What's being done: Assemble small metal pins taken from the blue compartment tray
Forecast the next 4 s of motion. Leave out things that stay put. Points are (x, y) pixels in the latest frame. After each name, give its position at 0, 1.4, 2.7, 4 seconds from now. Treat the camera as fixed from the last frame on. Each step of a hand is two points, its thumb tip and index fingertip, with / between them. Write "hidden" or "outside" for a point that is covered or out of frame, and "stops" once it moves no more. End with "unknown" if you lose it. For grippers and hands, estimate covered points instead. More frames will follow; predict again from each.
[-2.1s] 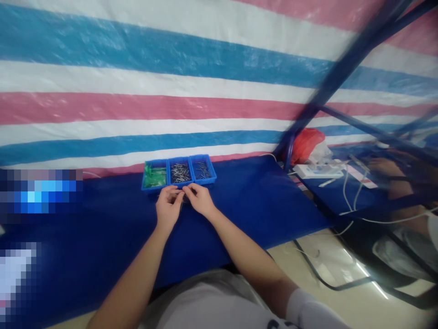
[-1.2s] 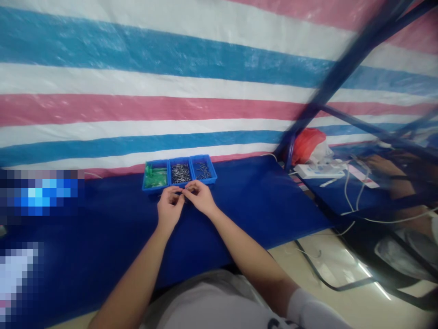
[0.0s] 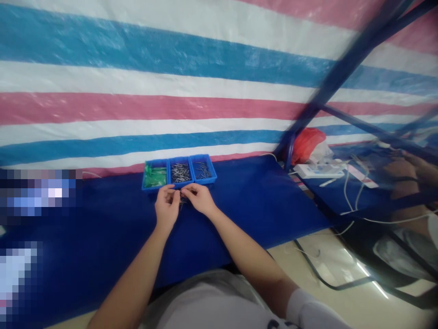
small metal pin: (179, 189) (195, 182) hidden hidden
right hand: (183, 190)/(181, 191) (196, 177)/(196, 177) (185, 195)/(181, 195) (192, 198)/(183, 195)

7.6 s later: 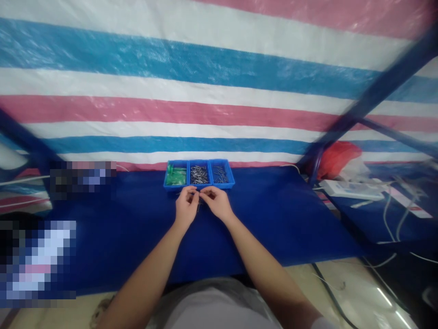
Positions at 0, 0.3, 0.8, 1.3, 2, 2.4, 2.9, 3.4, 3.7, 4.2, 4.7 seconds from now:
right hand: (200, 194)/(200, 193) (201, 195)/(199, 194) (202, 191)/(203, 201) (202, 194)/(200, 190) (200, 194)/(199, 199) (203, 190)/(203, 201) (200, 195)/(198, 195) (204, 190)/(204, 199) (203, 192)/(201, 192) stops

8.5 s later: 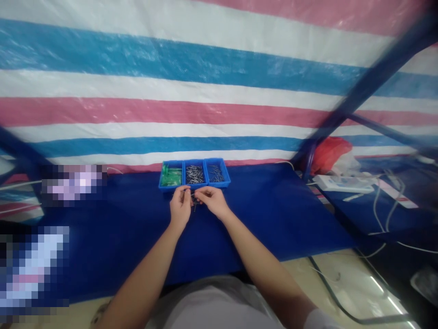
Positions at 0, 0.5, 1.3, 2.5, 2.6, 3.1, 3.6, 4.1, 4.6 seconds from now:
right hand: (195, 194)/(195, 193) (202, 186)/(202, 186) (199, 199)/(195, 196) (202, 196)/(196, 193) (202, 197)/(196, 191) (202, 198)/(195, 194) (199, 198)/(195, 198) (200, 199)/(197, 200) (198, 191)/(198, 190)

